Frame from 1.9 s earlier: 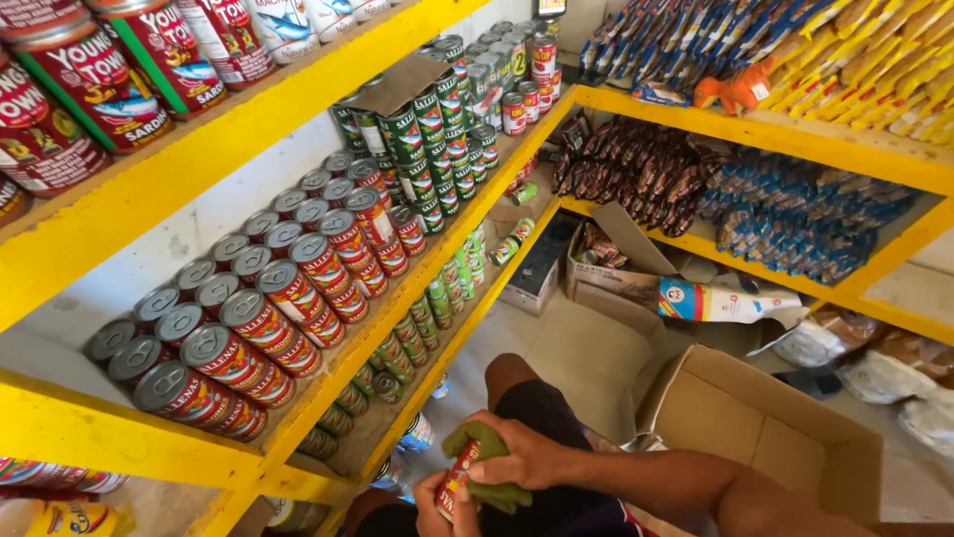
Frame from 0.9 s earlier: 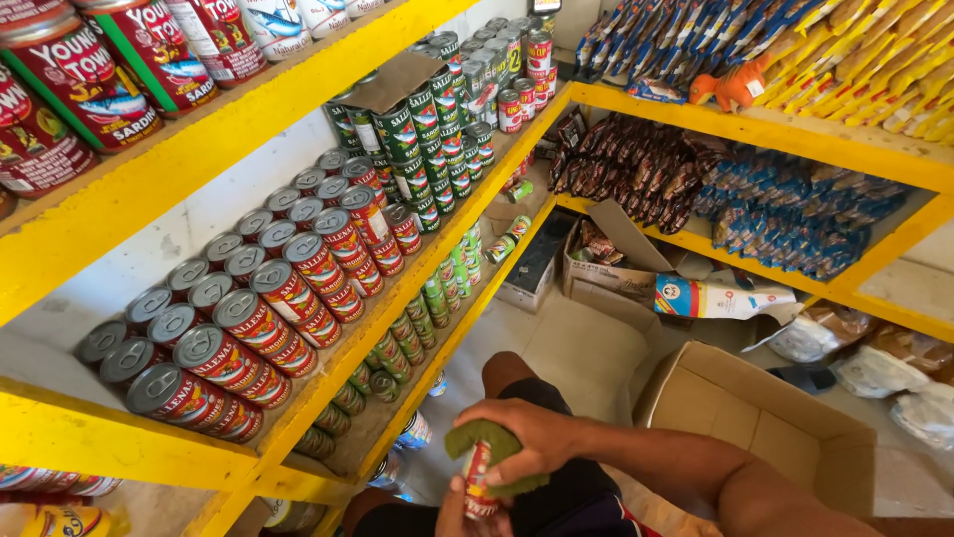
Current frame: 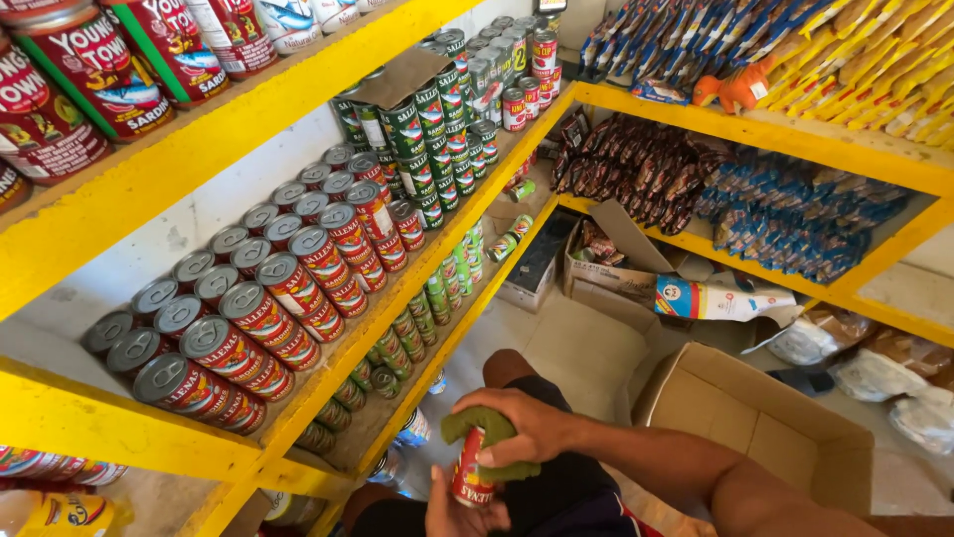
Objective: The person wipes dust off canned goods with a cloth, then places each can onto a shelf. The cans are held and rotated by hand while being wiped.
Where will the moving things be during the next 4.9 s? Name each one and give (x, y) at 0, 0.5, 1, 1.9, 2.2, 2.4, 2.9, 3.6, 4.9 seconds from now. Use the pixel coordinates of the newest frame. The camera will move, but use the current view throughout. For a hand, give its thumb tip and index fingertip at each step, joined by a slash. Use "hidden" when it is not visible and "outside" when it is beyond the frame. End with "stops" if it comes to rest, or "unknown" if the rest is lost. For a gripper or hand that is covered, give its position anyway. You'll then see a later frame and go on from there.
red sardine can: (474, 467) (472, 465) (481, 485) (430, 466) (444, 469) (462, 481) (459, 473) (463, 473) (454, 471)
olive green cloth: (490, 440) (489, 438) (492, 454) (472, 474) (474, 462) (482, 463) (490, 450) (491, 459) (477, 436)
left hand: (442, 468)/(480, 457) (441, 470)/(483, 458) (449, 466)/(489, 454) (451, 479)/(444, 445) (424, 478)/(444, 443) (431, 471)/(459, 451) (474, 482)/(445, 456) (445, 475)/(458, 457) (460, 470)/(443, 459)
right hand: (484, 462)/(457, 417) (487, 465)/(456, 415) (495, 476)/(454, 433) (471, 517)/(456, 435) (478, 504)/(453, 432) (493, 508)/(458, 433) (476, 455)/(460, 429) (490, 487)/(473, 430) (466, 452)/(449, 419)

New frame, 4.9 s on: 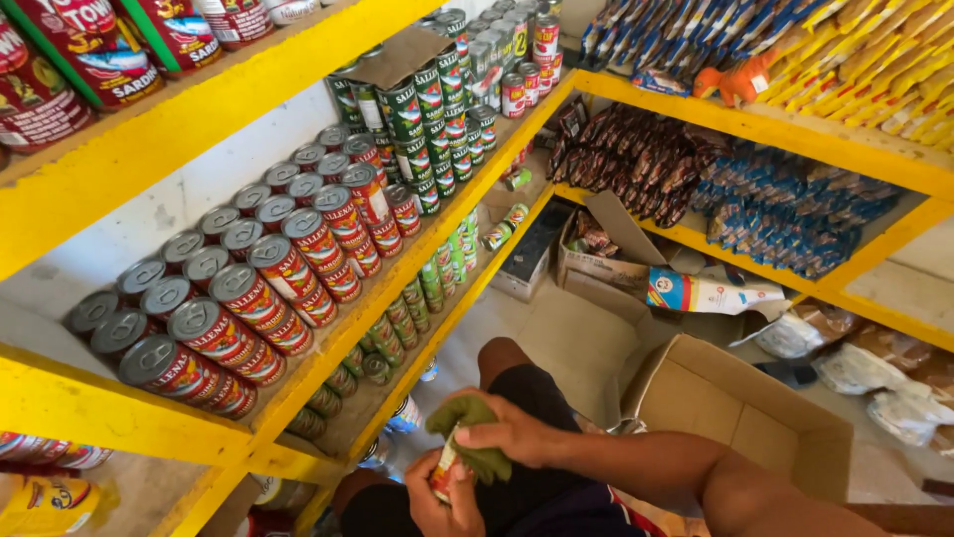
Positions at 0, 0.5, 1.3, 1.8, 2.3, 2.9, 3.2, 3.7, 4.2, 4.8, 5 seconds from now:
red sardine can: (449, 465) (444, 473) (433, 428) (420, 428) (424, 425) (450, 444) (419, 431) (435, 430) (434, 439) (439, 444) (425, 447)
olive green cloth: (473, 431) (465, 435) (454, 428) (450, 442) (443, 426) (456, 412) (447, 457) (460, 431) (452, 427) (457, 439) (455, 471)
left hand: (454, 464)/(438, 453) (407, 457)/(440, 429) (411, 423)/(436, 395) (403, 425)/(440, 394) (411, 423)/(433, 401) (413, 427)/(434, 398) (386, 419)/(405, 393) (408, 419)/(435, 399) (414, 427)/(428, 401) (424, 436)/(435, 409) (409, 434)/(411, 412)
right hand: (462, 447)/(444, 413) (457, 466)/(445, 406) (451, 451)/(446, 370) (452, 452)/(433, 400) (438, 436)/(448, 369) (446, 411)/(435, 358) (453, 467)/(442, 401) (456, 452)/(455, 377) (449, 433)/(439, 377) (454, 439)/(448, 380) (457, 480)/(455, 409)

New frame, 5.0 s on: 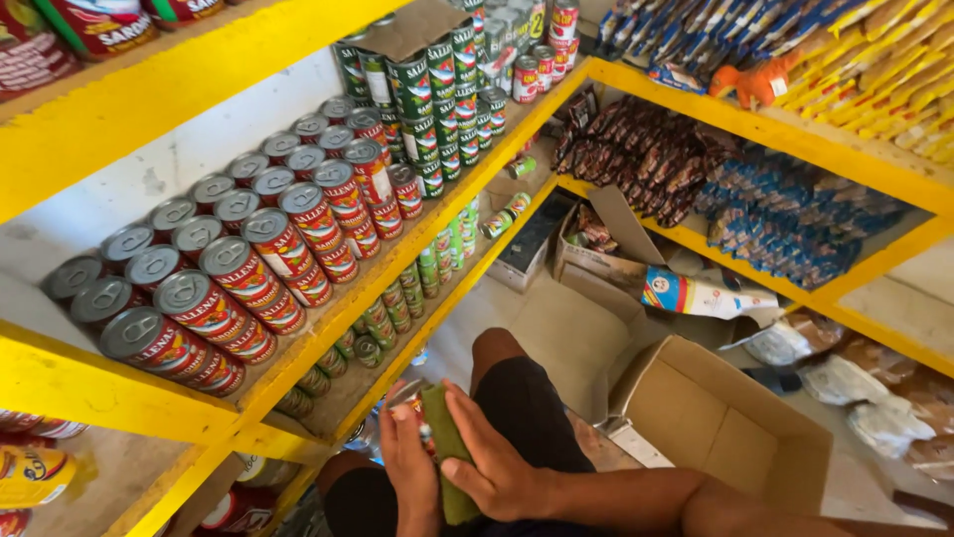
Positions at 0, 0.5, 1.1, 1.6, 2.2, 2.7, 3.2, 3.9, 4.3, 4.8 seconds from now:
red sardine can: (417, 424) (404, 422) (401, 408) (401, 406) (406, 405) (407, 406) (411, 402) (448, 402) (421, 391) (408, 395)
olive green cloth: (449, 450) (435, 444) (429, 436) (433, 435) (435, 411) (439, 425) (438, 426) (448, 370) (445, 409) (434, 401)
left hand: (402, 409)/(405, 388) (388, 408)/(410, 390) (381, 395)/(391, 378) (383, 394)/(396, 375) (387, 397)/(401, 382) (381, 400)/(403, 379) (386, 401)/(411, 390) (420, 387)/(435, 378) (403, 390)/(415, 377) (381, 391)/(394, 373)
right hand: (450, 460)/(452, 388) (437, 452)/(437, 381) (432, 443)/(433, 373) (433, 442)/(435, 371) (424, 434)/(437, 353) (434, 443)/(445, 365) (436, 445)/(437, 369) (444, 373)/(444, 320) (443, 415)/(443, 351) (434, 408)/(435, 347)

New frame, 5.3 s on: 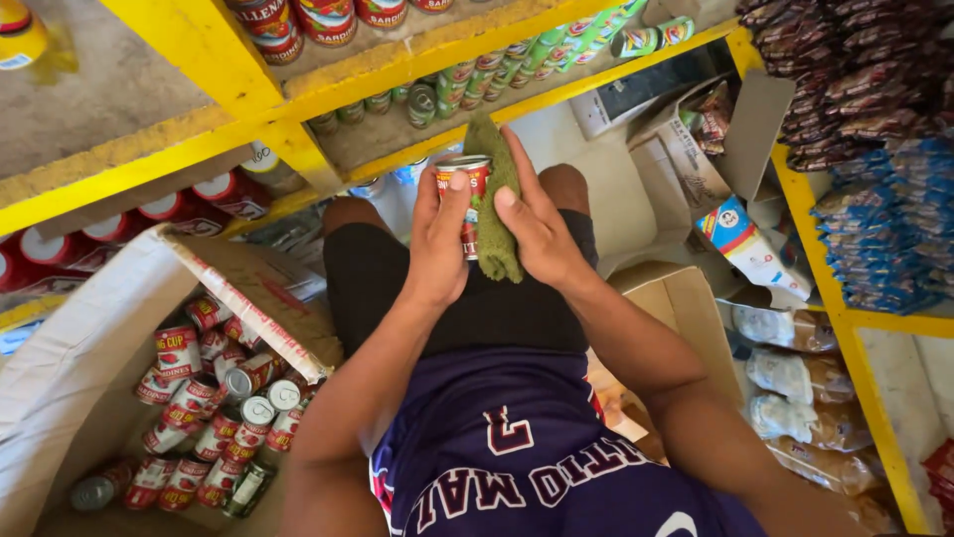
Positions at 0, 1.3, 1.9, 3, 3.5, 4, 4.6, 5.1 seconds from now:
red sardine can: (464, 204) (483, 210) (462, 205) (461, 186) (453, 205) (456, 210) (460, 245) (438, 213)
olive green cloth: (495, 197) (518, 220) (506, 213) (501, 183) (480, 228) (485, 225) (493, 230) (469, 201)
left hand: (455, 178)/(464, 155) (476, 191)/(500, 196) (455, 175)/(481, 173) (458, 183)/(477, 179) (445, 198)/(466, 196) (447, 201)/(477, 195) (439, 211)/(471, 206) (417, 197)/(449, 185)
right hand: (503, 191)/(505, 133) (520, 219)/(546, 165) (500, 213)/(536, 145) (493, 181)/(515, 126) (469, 224)/(504, 175) (476, 231)/(511, 177) (498, 216)/(498, 180) (471, 196)/(482, 155)

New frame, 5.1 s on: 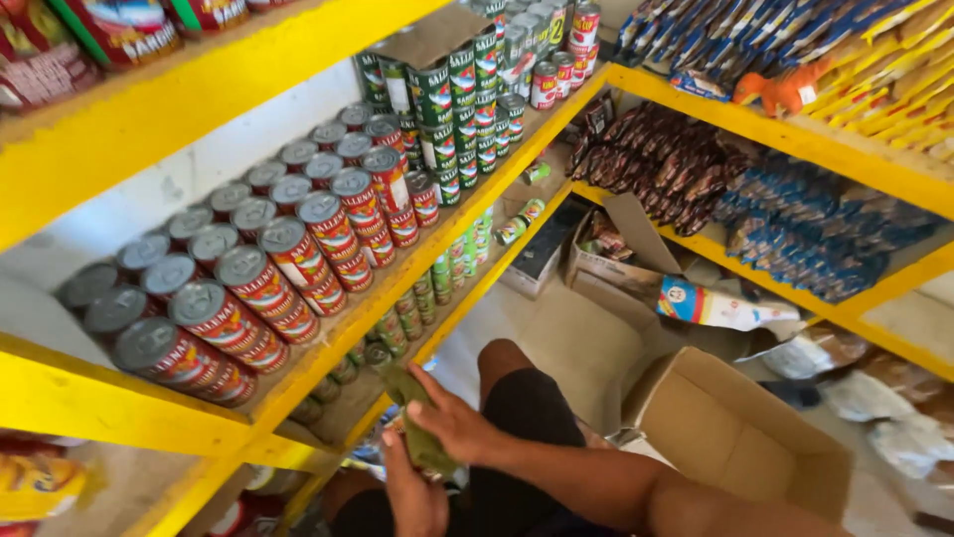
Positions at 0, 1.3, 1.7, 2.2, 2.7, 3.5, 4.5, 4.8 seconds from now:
red sardine can: (405, 440) (416, 448) (405, 447) (411, 445) (422, 461) (445, 464) (460, 454) (471, 461)
olive green cloth: (419, 419) (442, 448) (436, 458) (438, 449) (442, 443) (471, 443) (488, 425) (488, 427)
left hand: (381, 439)/(404, 412) (404, 446)/(424, 418) (401, 448)/(417, 419) (404, 445)/(416, 417) (403, 457)/(417, 430) (417, 452)/(453, 450) (442, 457)/(438, 434) (448, 465)/(477, 454)
right hand: (415, 418)/(414, 376) (433, 458)/(430, 392) (431, 471)/(430, 401) (434, 460)/(431, 394) (436, 449)/(437, 384) (466, 471)/(448, 394) (485, 431)/(456, 393) (482, 445)/(451, 402)

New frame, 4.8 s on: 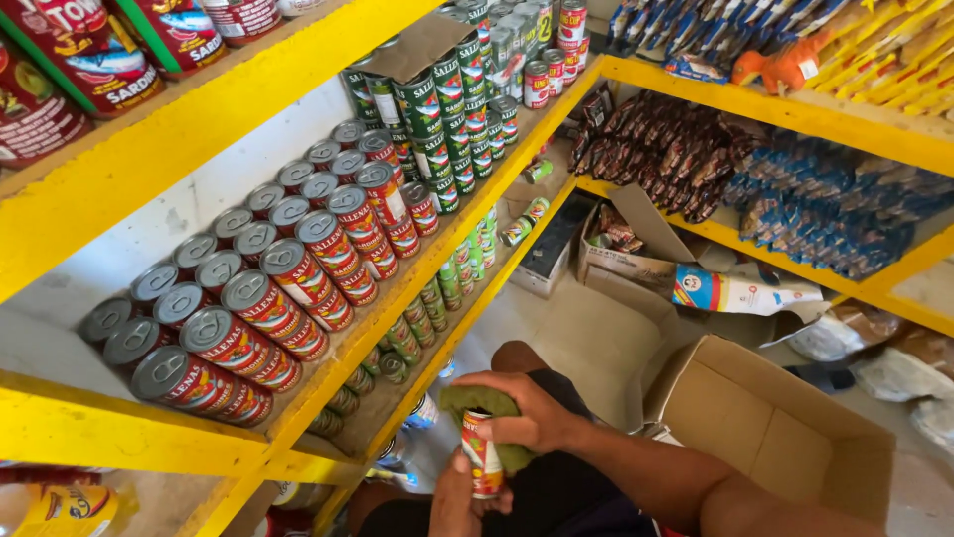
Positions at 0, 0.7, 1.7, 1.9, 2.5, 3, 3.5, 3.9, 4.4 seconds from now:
red sardine can: (481, 453) (442, 444) (465, 445) (468, 464) (451, 459) (455, 440) (448, 462) stops
olive green cloth: (490, 419) (480, 441) (491, 417) (482, 445) (469, 435) (473, 420) (468, 439) (460, 439) (468, 440)
left hand: (459, 459)/(488, 446) (422, 461)/(434, 427) (456, 453)/(454, 436) (437, 445)/(480, 449) (426, 441)/(466, 433) (441, 447)/(450, 440) (421, 445)/(464, 439) (425, 447)/(467, 443) (430, 446)/(463, 447)
right hand: (485, 438)/(454, 396) (470, 466)/(464, 396) (478, 420)/(456, 397) (478, 461)/(449, 409) (478, 481)/(446, 393) (463, 445)/(448, 384) (471, 475)/(436, 395) (471, 497)/(431, 412) (465, 468)/(438, 410)

